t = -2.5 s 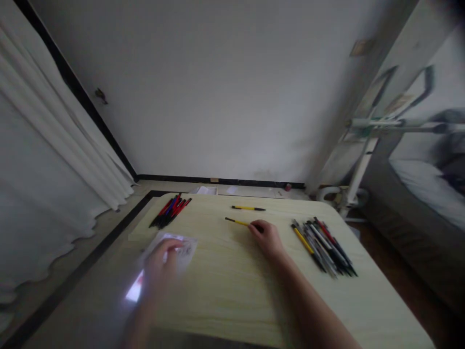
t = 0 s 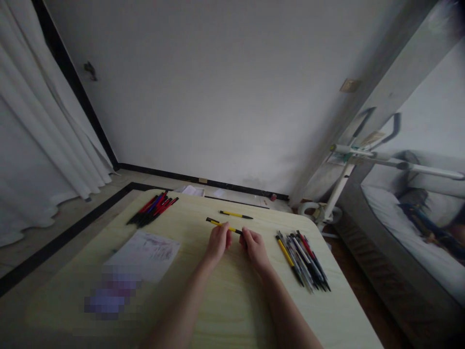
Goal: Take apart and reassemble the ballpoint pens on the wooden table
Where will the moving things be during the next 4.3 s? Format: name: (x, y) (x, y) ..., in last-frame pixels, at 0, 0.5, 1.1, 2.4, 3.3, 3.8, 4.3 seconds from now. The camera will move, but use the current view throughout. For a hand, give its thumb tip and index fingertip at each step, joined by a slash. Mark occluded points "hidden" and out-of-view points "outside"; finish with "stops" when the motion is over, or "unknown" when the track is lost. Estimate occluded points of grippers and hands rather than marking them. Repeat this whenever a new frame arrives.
left hand: (228, 222)/(231, 238) (146, 287)/(154, 281) (102, 295)/(112, 280) (230, 219)/(229, 235) (233, 223)/(230, 240) (233, 222)/(230, 241) (230, 221)/(225, 236)
right hand: (245, 228)/(240, 244) (246, 231)/(246, 247) (245, 232)/(246, 245) (250, 226)/(248, 245) (253, 226)/(248, 246) (249, 227)/(250, 243) (244, 230)/(242, 243)

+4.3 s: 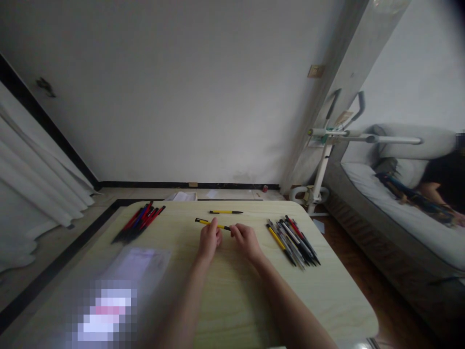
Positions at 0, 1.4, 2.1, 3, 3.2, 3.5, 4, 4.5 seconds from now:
right hand: (232, 226)/(233, 238) (227, 233)/(232, 246) (225, 232)/(225, 242) (232, 224)/(230, 239) (231, 225)/(230, 239) (230, 228)/(229, 239) (228, 230)/(225, 232) (234, 223)/(230, 238)

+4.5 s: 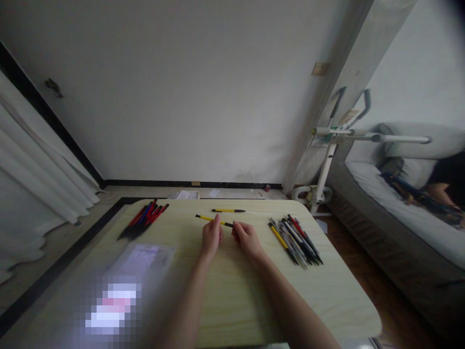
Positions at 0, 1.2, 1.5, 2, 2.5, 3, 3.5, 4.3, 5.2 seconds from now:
left hand: (219, 218)/(220, 235) (213, 216)/(218, 226) (212, 216)/(217, 226) (212, 216)/(217, 227) (209, 216)/(217, 225) (215, 216)/(221, 226) (217, 217)/(221, 229) (217, 217)/(223, 230) (219, 217)/(225, 232)

